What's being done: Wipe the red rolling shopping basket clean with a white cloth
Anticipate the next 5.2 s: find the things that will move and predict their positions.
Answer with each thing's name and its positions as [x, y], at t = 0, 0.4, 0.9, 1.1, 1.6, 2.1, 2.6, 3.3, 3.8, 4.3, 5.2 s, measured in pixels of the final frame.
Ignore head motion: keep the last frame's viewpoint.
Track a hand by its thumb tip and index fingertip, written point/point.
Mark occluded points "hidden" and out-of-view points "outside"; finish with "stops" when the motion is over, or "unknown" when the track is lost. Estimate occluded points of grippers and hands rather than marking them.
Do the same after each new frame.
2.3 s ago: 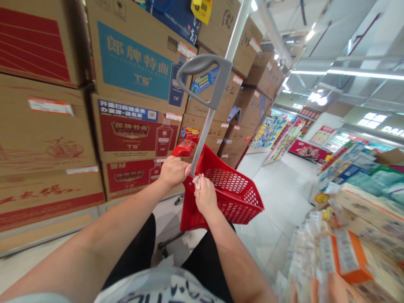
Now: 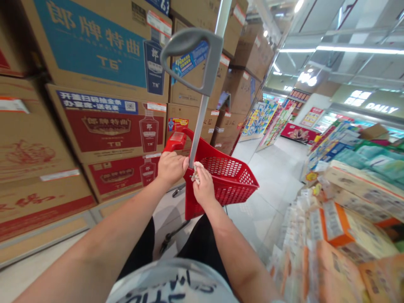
red rolling shopping basket: [216, 177] [215, 178] [214, 178] [211, 178] [206, 181] [209, 181] [210, 178] [210, 179] stops
white cloth: [196, 172] [198, 171] [200, 179] [201, 178] [188, 171] [194, 172] [189, 185] [183, 186] [188, 194] [176, 205] [178, 187]
left hand: [187, 160]/[183, 166] [187, 160]/[183, 167] [189, 166]/[184, 167] [187, 164]/[182, 169] [182, 161]/[179, 167] [184, 162]/[180, 167] [184, 160]/[181, 165] [181, 168]/[184, 162] [177, 178]/[183, 164] [173, 177]/[182, 164] [168, 173]/[177, 160]
right hand: [198, 181]/[196, 166] [198, 180]/[197, 168] [202, 183]/[200, 171] [201, 180]/[198, 170] [188, 175]/[185, 163] [197, 177]/[195, 170] [190, 196]/[185, 185] [184, 195]/[178, 189] [184, 201]/[177, 196] [179, 203]/[174, 201] [176, 194]/[171, 191]

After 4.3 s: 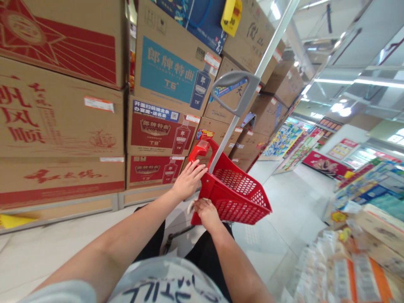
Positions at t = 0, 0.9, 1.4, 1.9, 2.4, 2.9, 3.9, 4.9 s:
white cloth: [194, 206] [198, 190] [198, 191] [194, 194] [194, 207] [194, 202] [198, 198] [201, 193]
left hand: [199, 179]/[208, 169] [194, 174]/[204, 165] stops
right hand: [197, 205]/[192, 202] [196, 195]/[192, 192] [194, 200]/[190, 197] [195, 200]/[190, 196] [195, 205]/[189, 203] [195, 203]/[190, 200] [193, 203]/[189, 198] [195, 203]/[190, 196]

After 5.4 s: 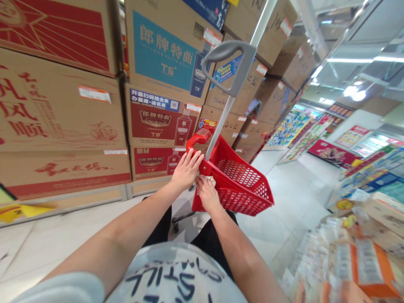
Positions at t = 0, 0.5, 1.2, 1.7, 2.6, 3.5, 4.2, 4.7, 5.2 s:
white cloth: [206, 181] [200, 195] [198, 198] [198, 198] [211, 180] stops
right hand: [199, 192]/[194, 185] [198, 198]/[192, 193] [195, 206]/[191, 201] [193, 206]/[190, 201] [201, 189]/[196, 181] [204, 186]/[199, 179] stops

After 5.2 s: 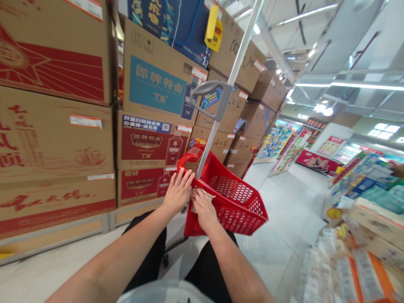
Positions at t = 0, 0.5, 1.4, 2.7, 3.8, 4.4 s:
left hand: [190, 188]/[194, 174] [188, 187]/[193, 174] [187, 186]/[193, 174] [183, 180]/[188, 174] stops
right hand: [196, 205]/[189, 197] [196, 202]/[191, 194] [211, 197]/[205, 181] [213, 200]/[207, 187] [204, 203]/[201, 185] [213, 206]/[210, 191]

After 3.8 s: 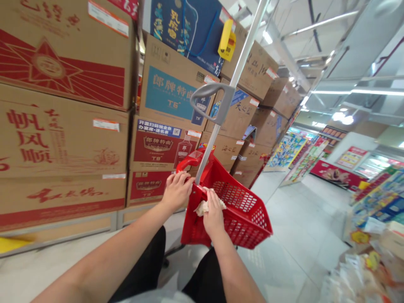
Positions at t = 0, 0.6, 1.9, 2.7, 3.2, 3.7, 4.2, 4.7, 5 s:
white cloth: [206, 206] [214, 210] [216, 214] [209, 226] [201, 229] [196, 231] [196, 235] [201, 229] [204, 231]
left hand: [191, 186]/[195, 180] [194, 185]/[196, 181] [215, 201]/[212, 200] [211, 203]/[207, 204] [211, 203]/[207, 204] [210, 205]/[207, 204] [210, 205]/[207, 204] [209, 207]/[210, 202] [203, 214]/[214, 203]
right hand: [211, 211]/[208, 192] [220, 216]/[218, 199] [221, 220]/[218, 201] [214, 234]/[208, 225] [207, 234]/[203, 231] [199, 233]/[197, 232] [202, 236]/[199, 236] [207, 236]/[203, 228] [209, 235]/[206, 229]

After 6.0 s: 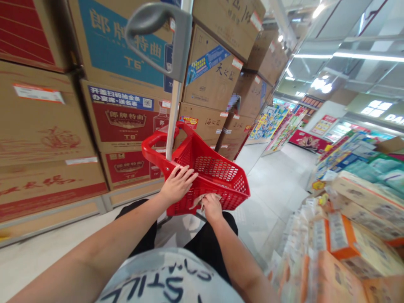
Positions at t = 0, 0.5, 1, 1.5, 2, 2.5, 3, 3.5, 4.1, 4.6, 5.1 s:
red rolling shopping basket: [199, 173] [199, 173] [199, 173] [199, 173] [198, 172] [200, 174] [206, 178] [209, 181] [216, 176] [215, 171] [214, 169]
white cloth: [200, 201] [202, 197] [204, 200] [205, 196] [206, 185] [210, 185] [216, 188] [219, 188] [219, 183] [210, 175] [211, 176]
left hand: [191, 184]/[199, 174] [192, 183]/[200, 174] [192, 184]/[200, 173] [192, 184]/[200, 174] [192, 184]/[199, 174] [193, 185]/[200, 174] [197, 188]/[205, 177] [198, 190]/[207, 179] [200, 179]/[210, 169] [193, 167]/[203, 159] [194, 167]/[202, 160]
right hand: [203, 200]/[201, 200] [207, 197]/[204, 193] [210, 198]/[207, 194] [210, 196]/[206, 190] [212, 188]/[209, 179] [213, 187]/[212, 181] [219, 189]/[219, 186] [224, 190]/[222, 188] [222, 187]/[222, 180] [215, 180]/[212, 171] [217, 181]/[213, 171]

